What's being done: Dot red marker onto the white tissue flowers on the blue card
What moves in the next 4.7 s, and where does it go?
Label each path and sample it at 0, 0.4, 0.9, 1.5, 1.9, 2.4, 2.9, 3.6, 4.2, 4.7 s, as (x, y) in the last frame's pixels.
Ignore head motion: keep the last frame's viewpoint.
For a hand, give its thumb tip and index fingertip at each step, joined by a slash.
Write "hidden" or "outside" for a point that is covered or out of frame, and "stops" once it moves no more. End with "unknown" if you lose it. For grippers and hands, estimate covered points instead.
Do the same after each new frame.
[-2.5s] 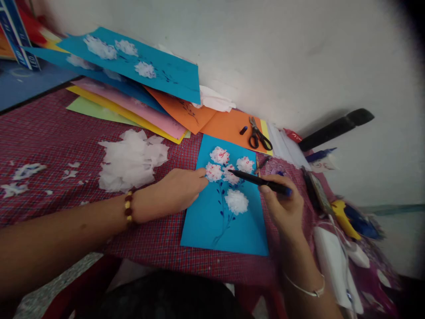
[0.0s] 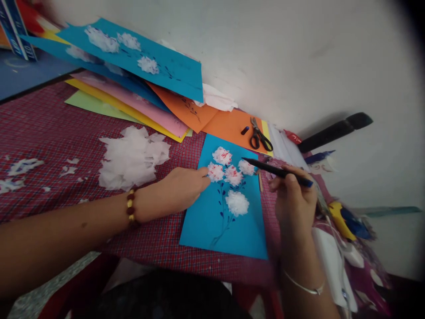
black marker pen: (278, 172) (274, 179) (272, 183) (274, 179) (279, 182) (272, 187) (275, 186) (266, 183) (269, 182) (287, 216)
left hand: (197, 186)/(199, 190) (197, 186)/(196, 190) (197, 184)/(196, 191) (192, 192)/(196, 192) (199, 200)/(200, 191) (199, 198)/(199, 192) (200, 197)/(198, 194) (199, 198)/(195, 198) (197, 196)/(197, 196) (193, 202)/(193, 177)
right hand: (288, 175)/(286, 170) (277, 181)/(277, 178) (271, 183)/(269, 179) (273, 180)/(271, 175) (278, 183)/(275, 179) (272, 188)/(269, 185) (276, 185)/(274, 182) (271, 182)/(269, 179) (274, 181)/(271, 179) (310, 224)/(300, 220)

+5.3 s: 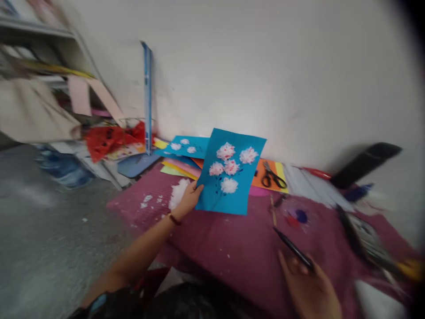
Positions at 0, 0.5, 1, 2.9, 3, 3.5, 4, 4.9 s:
black marker pen: (294, 249) (294, 250) (294, 252) (198, 205) (198, 206) (201, 209) (208, 214) (219, 178)
blue card with five tissue flowers: (229, 174) (218, 141) (219, 147) (235, 204) stops
left hand: (206, 185)/(207, 185) (201, 150)/(201, 151) (202, 154)/(203, 156) (207, 212)/(206, 221) (206, 212)/(206, 222) (208, 214)/(207, 224) (215, 215)/(214, 229) (232, 182)/(225, 191)

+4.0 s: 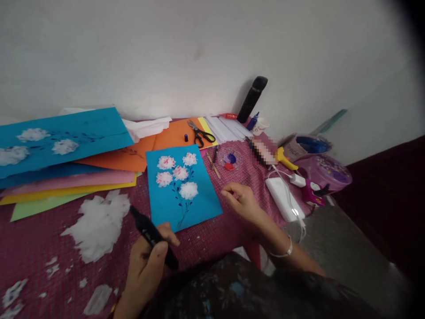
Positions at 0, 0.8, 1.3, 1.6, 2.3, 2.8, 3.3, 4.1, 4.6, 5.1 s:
black marker pen: (154, 237) (144, 175) (144, 175) (145, 176) (184, 191) (219, 159) (217, 165) (216, 177) (160, 213) (139, 208)
left hand: (164, 234)/(173, 242) (165, 170)/(162, 186) (164, 172)/(162, 187) (164, 172)/(163, 187) (185, 184)/(200, 182) (223, 229)/(224, 219) (156, 295)/(161, 283) (138, 238)/(130, 225) (168, 192)/(164, 205) (147, 204)/(139, 199)
right hand: (221, 192)/(220, 197) (221, 174)/(220, 150) (271, 149)/(270, 138) (268, 147)/(266, 137) (190, 208)/(180, 185) (228, 157)/(221, 157) (220, 161)/(217, 164) (216, 184)/(211, 175) (262, 163)/(258, 147) (268, 148)/(265, 141)

